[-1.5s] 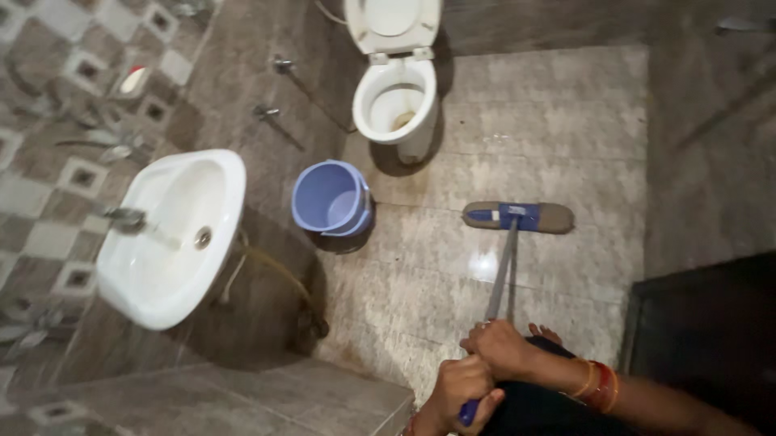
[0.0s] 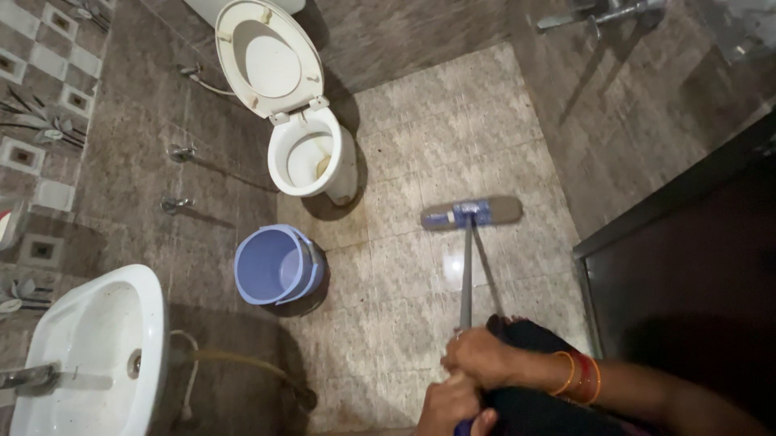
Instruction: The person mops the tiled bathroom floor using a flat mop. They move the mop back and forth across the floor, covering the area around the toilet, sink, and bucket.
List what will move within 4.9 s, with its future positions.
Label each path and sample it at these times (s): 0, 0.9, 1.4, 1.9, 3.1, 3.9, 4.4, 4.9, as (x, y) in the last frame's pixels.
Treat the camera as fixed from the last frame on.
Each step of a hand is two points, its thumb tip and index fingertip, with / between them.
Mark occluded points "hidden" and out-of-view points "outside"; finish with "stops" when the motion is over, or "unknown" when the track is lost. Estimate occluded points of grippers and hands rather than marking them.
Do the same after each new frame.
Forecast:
flat mop with grey pole and blue-brown head: (468, 245) (491, 187) (495, 184) (476, 323) (548, 358) (525, 362) (490, 372) (485, 377)
left hand: (492, 409)/(470, 416) (530, 330)/(515, 332) (532, 325)/(523, 328) outside outside outside outside outside
right hand: (460, 373)/(453, 368) (487, 301)/(480, 293) (488, 285)/(479, 284) outside/(454, 426) outside outside/(596, 413) outside outside

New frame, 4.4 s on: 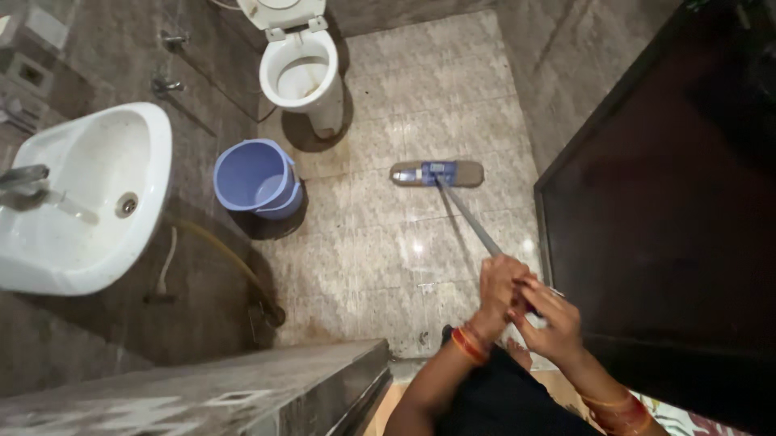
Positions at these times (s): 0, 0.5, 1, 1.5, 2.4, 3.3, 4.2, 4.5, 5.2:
flat mop with grey pole and blue-brown head: (457, 202) (451, 219) (455, 232) (457, 249) (433, 218) (459, 209) (407, 90) (451, 129) (498, 172)
left hand: (536, 283)/(530, 280) (506, 302)/(495, 308) (494, 306)/(493, 306) (506, 344)/(498, 338) (475, 308)/(476, 299) (513, 296)/(506, 274) (459, 154)/(456, 153) (492, 214)/(494, 211) (512, 278)/(523, 272)
right hand: (509, 309)/(520, 285) (497, 347)/(495, 339) (497, 371)/(500, 368) (517, 404)/(517, 388) (482, 363)/(485, 356) (520, 322)/(511, 314) (463, 162)/(462, 150) (499, 231)/(498, 221) (519, 309)/(513, 300)

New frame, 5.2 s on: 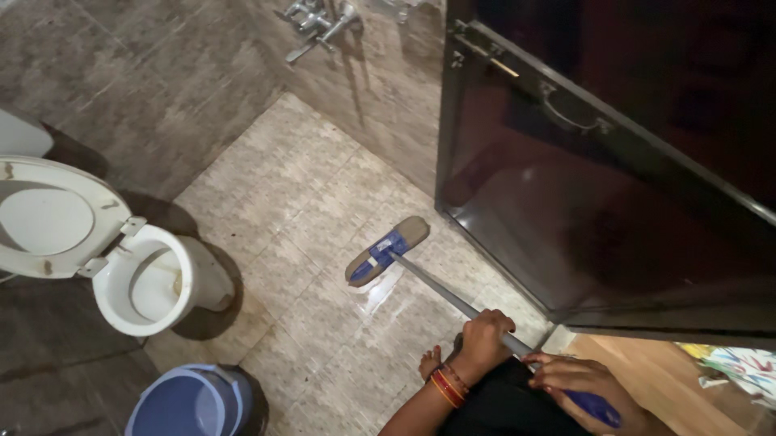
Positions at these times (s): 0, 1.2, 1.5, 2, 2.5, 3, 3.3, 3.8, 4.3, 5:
flat mop with grey pole and blue-brown head: (421, 274) (349, 227) (388, 282) (360, 273) (299, 233) (306, 249) (357, 296) (342, 301) (281, 267) (344, 302)
left hand: (509, 342)/(512, 331) (411, 280)/(417, 272) (501, 335)/(498, 327) (497, 347)/(484, 333) (389, 282)/(381, 274) (400, 296)/(398, 292) (481, 336)/(471, 323) (453, 344)/(446, 328) (371, 304)/(367, 301) (456, 325)/(447, 321)
right hand: (548, 390)/(537, 387) (435, 331)/(439, 323) (517, 364)/(515, 362) (493, 365)/(484, 359) (384, 307)/(380, 297) (409, 338)/(402, 328) (488, 368)/(485, 361) (458, 383)/(450, 380) (373, 342)/(372, 338) (474, 377)/(474, 371)

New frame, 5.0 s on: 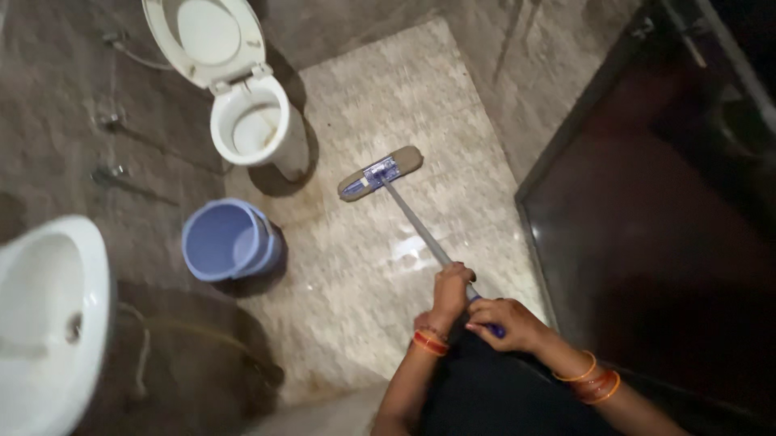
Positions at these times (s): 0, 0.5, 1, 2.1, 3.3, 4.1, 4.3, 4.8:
flat mop with grey pole and blue-brown head: (401, 203) (463, 319) (425, 297) (390, 259) (444, 327) (424, 219) (416, 200) (416, 278)
left hand: (478, 287)/(473, 279) (538, 398)/(535, 416) (449, 373)/(442, 361) (445, 400)/(432, 392) outside (445, 349)/(437, 329) (444, 325)/(427, 310) outside/(412, 414)
right hand: (471, 327)/(474, 324) outside (466, 382)/(469, 376) (428, 344)/(417, 339) outside (445, 333)/(426, 315) (447, 328)/(426, 307) (426, 426)/(403, 412)

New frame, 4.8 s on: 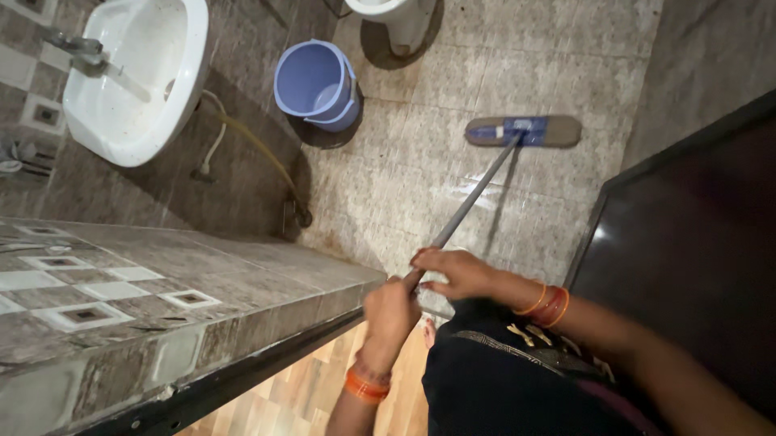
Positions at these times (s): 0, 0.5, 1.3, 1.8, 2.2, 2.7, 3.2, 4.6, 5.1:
flat mop with grey pole and blue-brown head: (497, 165) (489, 189) (516, 116) (470, 207) (479, 206) (496, 142) (495, 135) (493, 99) (463, 173)
left hand: (410, 293)/(421, 271) (429, 359)/(428, 322) (465, 265)/(461, 245) (395, 358)/(395, 341) (429, 365)/(422, 342) (468, 265)/(463, 254) (451, 286)/(448, 266) (493, 192)/(488, 192) (428, 287)/(429, 297)
right hand: (426, 286)/(414, 265) (442, 327)/(426, 314) (476, 256)/(467, 226) (424, 313)/(409, 296) (449, 307)/(431, 295) (476, 219)/(464, 205) (451, 256)/(453, 247) (474, 181)/(468, 174) (440, 272)/(438, 263)

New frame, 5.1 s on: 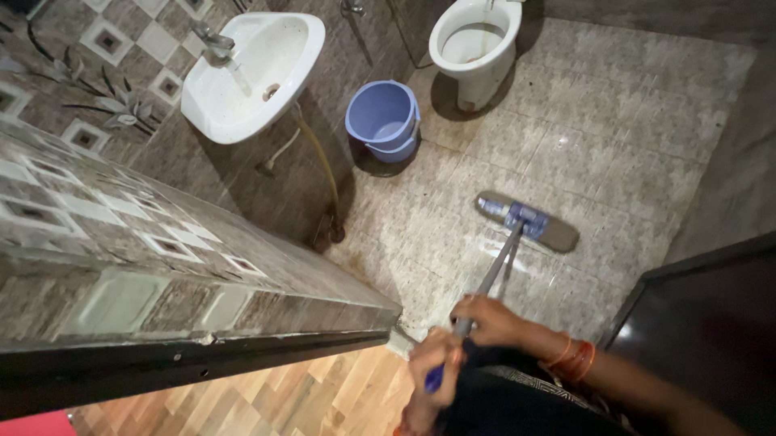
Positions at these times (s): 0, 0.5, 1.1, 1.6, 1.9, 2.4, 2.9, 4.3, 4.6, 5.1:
flat mop with grey pole and blue-brown head: (508, 247) (495, 268) (503, 255) (475, 316) (487, 360) (518, 322) (518, 317) (571, 285) (546, 321) (508, 389)
left hand: (458, 350)/(457, 361) (466, 389)/(457, 395) (493, 347)/(483, 359) outside outside outside outside (488, 433)/(492, 400) outside outside
right hand: (461, 339)/(461, 328) (463, 356)/(442, 347) (475, 327)/(465, 311) (433, 409)/(434, 397) outside outside/(447, 421) outside/(432, 416) (494, 399)/(497, 385) outside outside

